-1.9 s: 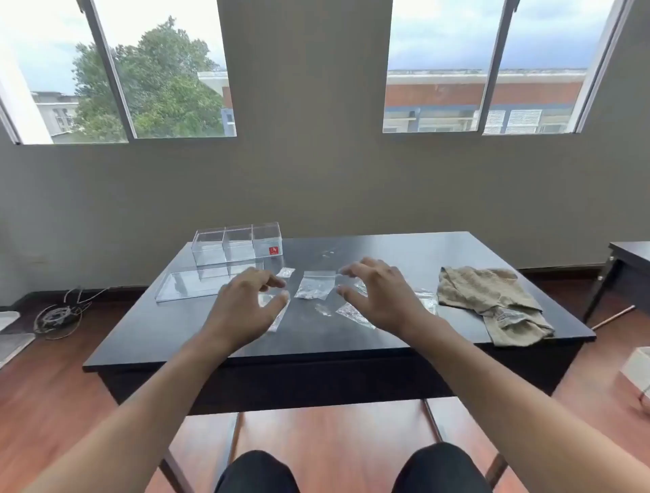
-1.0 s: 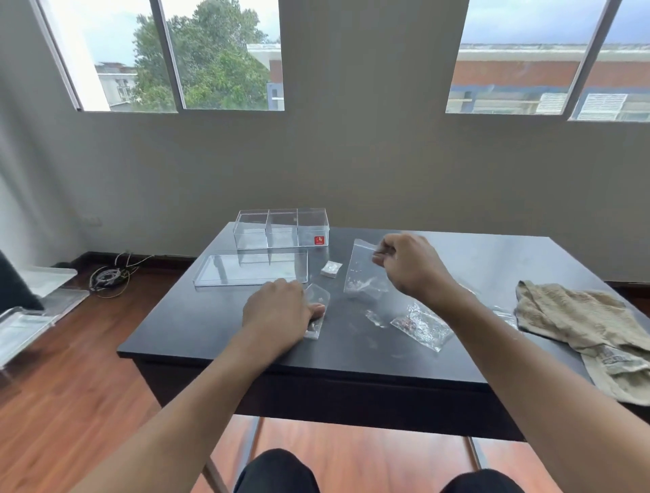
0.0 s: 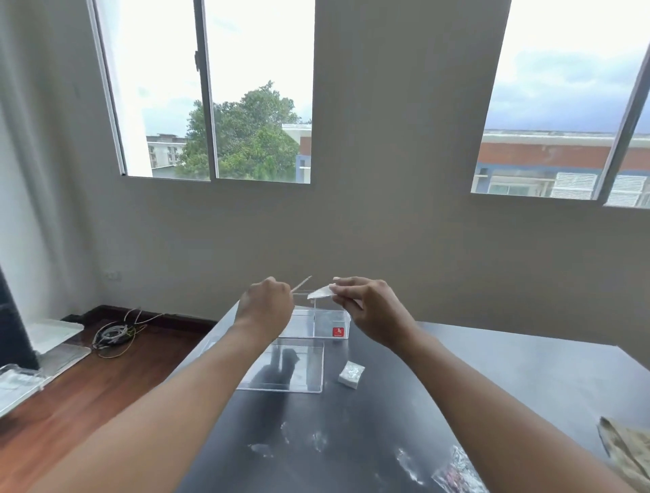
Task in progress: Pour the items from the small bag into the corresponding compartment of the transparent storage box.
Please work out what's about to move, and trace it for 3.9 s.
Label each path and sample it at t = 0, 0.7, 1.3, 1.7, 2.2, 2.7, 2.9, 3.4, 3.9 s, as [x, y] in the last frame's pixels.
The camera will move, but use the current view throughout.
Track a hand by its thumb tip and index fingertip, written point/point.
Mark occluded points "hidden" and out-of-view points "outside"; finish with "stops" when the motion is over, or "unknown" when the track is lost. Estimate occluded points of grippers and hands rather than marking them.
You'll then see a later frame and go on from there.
small clear zip bag: [300, 287] [304, 305] [307, 320] [304, 319] [308, 305] [308, 305] [310, 319] [304, 324] [298, 328]
small clear zip bag with pale pieces: [324, 293] [328, 316] [336, 327] stops
left hand: [279, 293]/[281, 301] [313, 302]/[292, 311] [312, 302]/[307, 309] [299, 320]/[305, 309] [298, 303]/[305, 283] [287, 301]/[298, 305] [311, 305]/[298, 320] [329, 305]/[319, 309] [395, 399]/[392, 384]
right hand: [339, 298]/[333, 289] [319, 326]/[346, 327] [321, 334]/[328, 321] [325, 336]/[331, 326] [327, 335]/[336, 330] [327, 334]/[336, 332] [327, 336]/[336, 332] [334, 341]/[328, 324] [460, 406]/[440, 381]

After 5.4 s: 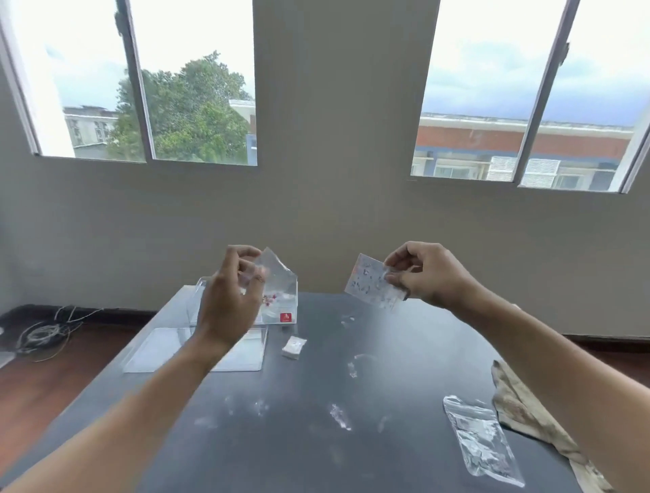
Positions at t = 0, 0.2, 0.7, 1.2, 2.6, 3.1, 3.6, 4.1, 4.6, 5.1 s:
clear zip bag with red pieces: [272, 282] [211, 261] [209, 285] [210, 292] hidden hidden [200, 313] [200, 313] [200, 313] hidden
clear zip bag with yellow pieces: [376, 283] [328, 279] [246, 288] [238, 290] [235, 309] stops
clear zip bag with silver pieces: [482, 440] [482, 440] [482, 440] [482, 440] [482, 440] [482, 440] [482, 440] [490, 461] [439, 373] [328, 291]
tiny white square packet: [294, 347] [294, 347] [294, 347] [294, 347] [294, 347] [294, 347] [294, 347] [274, 326] [254, 304] [233, 281]
left hand: [263, 269]/[257, 257] [203, 256]/[191, 240] [201, 284]/[210, 284] [211, 286]/[216, 282] [211, 285]/[200, 315] [248, 290]/[250, 285] [317, 342]/[314, 307] [294, 339]/[301, 323] [290, 334]/[298, 330] [234, 285]/[242, 278]
right hand: [387, 280]/[389, 270] [331, 264]/[339, 259] [255, 283]/[259, 283] [231, 295]/[243, 297] [224, 321]/[244, 304] [290, 311]/[298, 292] [436, 394]/[435, 363] [479, 454]/[463, 405] [446, 364]/[449, 349] [339, 297]/[345, 281]

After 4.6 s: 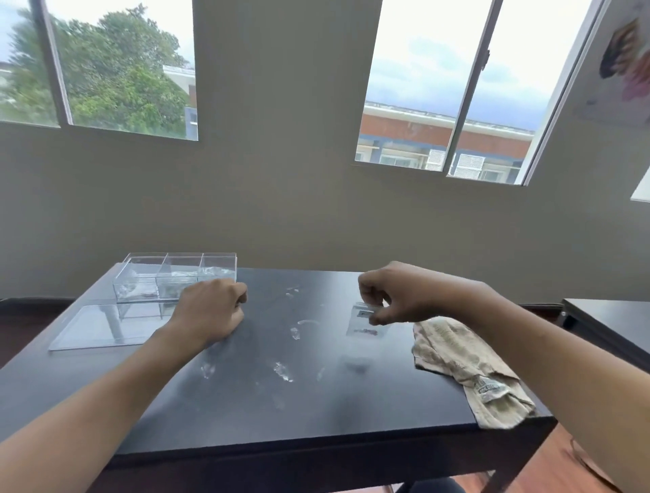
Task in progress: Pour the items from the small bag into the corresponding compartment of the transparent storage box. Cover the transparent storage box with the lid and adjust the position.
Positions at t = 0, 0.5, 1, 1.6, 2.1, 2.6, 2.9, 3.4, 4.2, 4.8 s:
clear zip bag with silver pieces: [366, 321] [277, 261] [232, 248] [216, 259] [214, 266] [212, 269] [210, 269] [210, 269] hidden hidden
tiny white square packet: [199, 276] [174, 253] [133, 245] [140, 263] hidden hidden hidden hidden hidden hidden
transparent flat lid: [118, 324] [118, 324] [118, 324] [118, 324] [118, 324] [118, 324] [118, 324] [118, 324] [118, 324] [151, 327]
left hand: [235, 303]/[243, 299] [176, 257]/[185, 250] [131, 249]/[137, 247] [137, 265]/[144, 269] [152, 266]/[139, 285] [163, 280]/[149, 290] [161, 280]/[152, 289] [161, 281]/[144, 293] [147, 287]/[143, 272] [143, 334]/[132, 338]
right hand: [374, 318]/[376, 305] [283, 266]/[288, 251] [246, 246]/[250, 247] [233, 259]/[225, 250] [214, 272]/[209, 264] [216, 270]/[219, 276] [214, 273]/[220, 269] [210, 280]/[212, 280] [195, 285]/[200, 284] [177, 338]/[185, 336]

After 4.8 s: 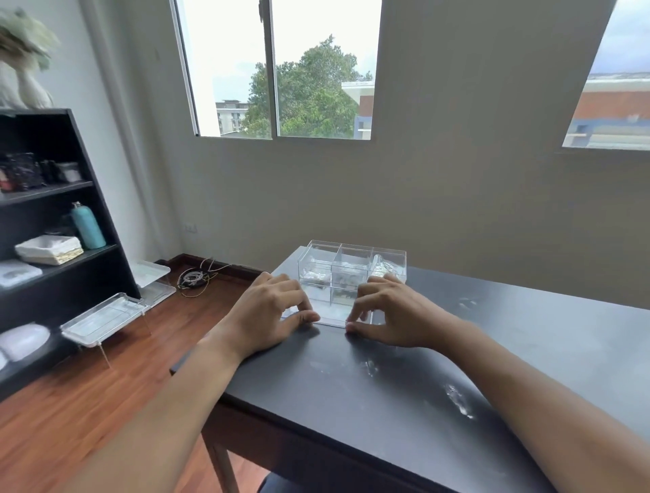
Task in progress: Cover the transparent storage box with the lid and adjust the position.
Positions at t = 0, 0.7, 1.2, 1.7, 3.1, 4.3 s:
transparent flat lid: [327, 309] [324, 296] [313, 272] [332, 258] [375, 233] [364, 246]
left hand: [318, 313]/[309, 315] [312, 302]/[302, 299] [294, 272]/[270, 242] [301, 288]/[295, 230] [351, 264]/[335, 199] [345, 263]/[323, 222]
right hand: [346, 325]/[352, 324] [335, 315]/[347, 305] [358, 275]/[365, 274] [393, 257]/[392, 250] [424, 241]/[439, 210] [388, 272]/[419, 235]

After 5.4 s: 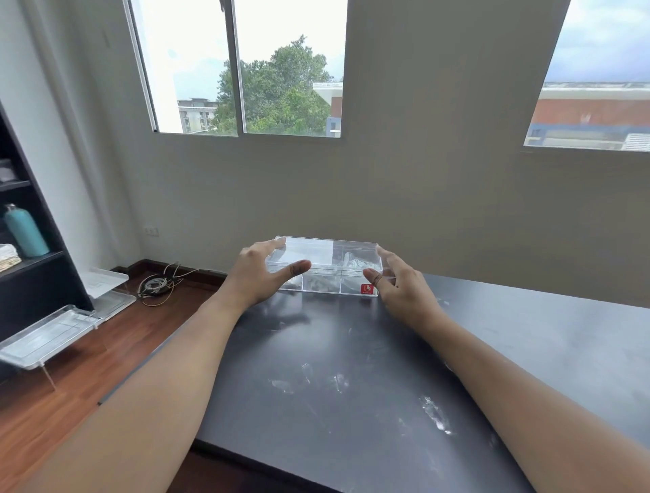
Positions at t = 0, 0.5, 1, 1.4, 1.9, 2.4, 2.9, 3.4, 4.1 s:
transparent flat lid: [327, 254] [326, 255] [327, 257] [327, 257] [327, 258] [327, 258] [332, 263] [334, 267] [333, 260]
transparent three-compartment storage box: [325, 272] [325, 272] [325, 272] [325, 272] [325, 272] [322, 276] [334, 283] [332, 286] [329, 278]
left hand: [306, 265]/[285, 242] [301, 256]/[286, 242] [287, 253]/[292, 243] [291, 254]/[295, 247] [298, 254]/[299, 248] [288, 254]/[295, 247] [285, 253]/[304, 259] [321, 261]/[327, 252] [304, 254]/[304, 259]
right hand: [367, 270]/[377, 246] [368, 270]/[375, 256] [358, 276]/[358, 260] [356, 273]/[354, 258] [355, 281]/[356, 260] [363, 272]/[360, 266] [359, 260]/[373, 242] [342, 301]/[366, 251] [354, 289]/[365, 261]

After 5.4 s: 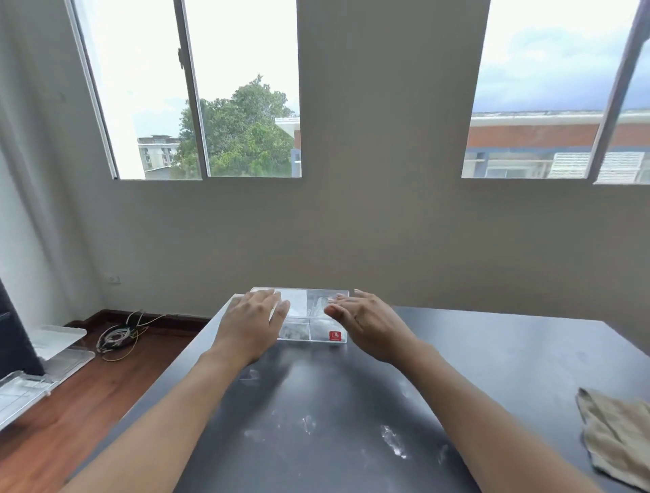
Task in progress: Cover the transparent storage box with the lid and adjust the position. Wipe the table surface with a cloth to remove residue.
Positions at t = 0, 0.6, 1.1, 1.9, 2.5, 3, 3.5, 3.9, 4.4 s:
beige cloth: [619, 435] [619, 435] outside outside outside [496, 417] [438, 429] [418, 449] [402, 423]
left hand: [283, 303]/[278, 299] [465, 379]/[455, 351] outside/[620, 388] outside/[649, 454] [490, 422]/[471, 389] [378, 417]/[368, 398] [316, 400]/[314, 390] [312, 396]/[314, 388] [312, 404]/[316, 391]
right hand: [329, 304]/[330, 322] [509, 369]/[504, 346] outside outside [565, 454]/[533, 401] [481, 398]/[465, 364] [413, 426]/[409, 368] [404, 444]/[385, 392] [390, 414]/[371, 374]

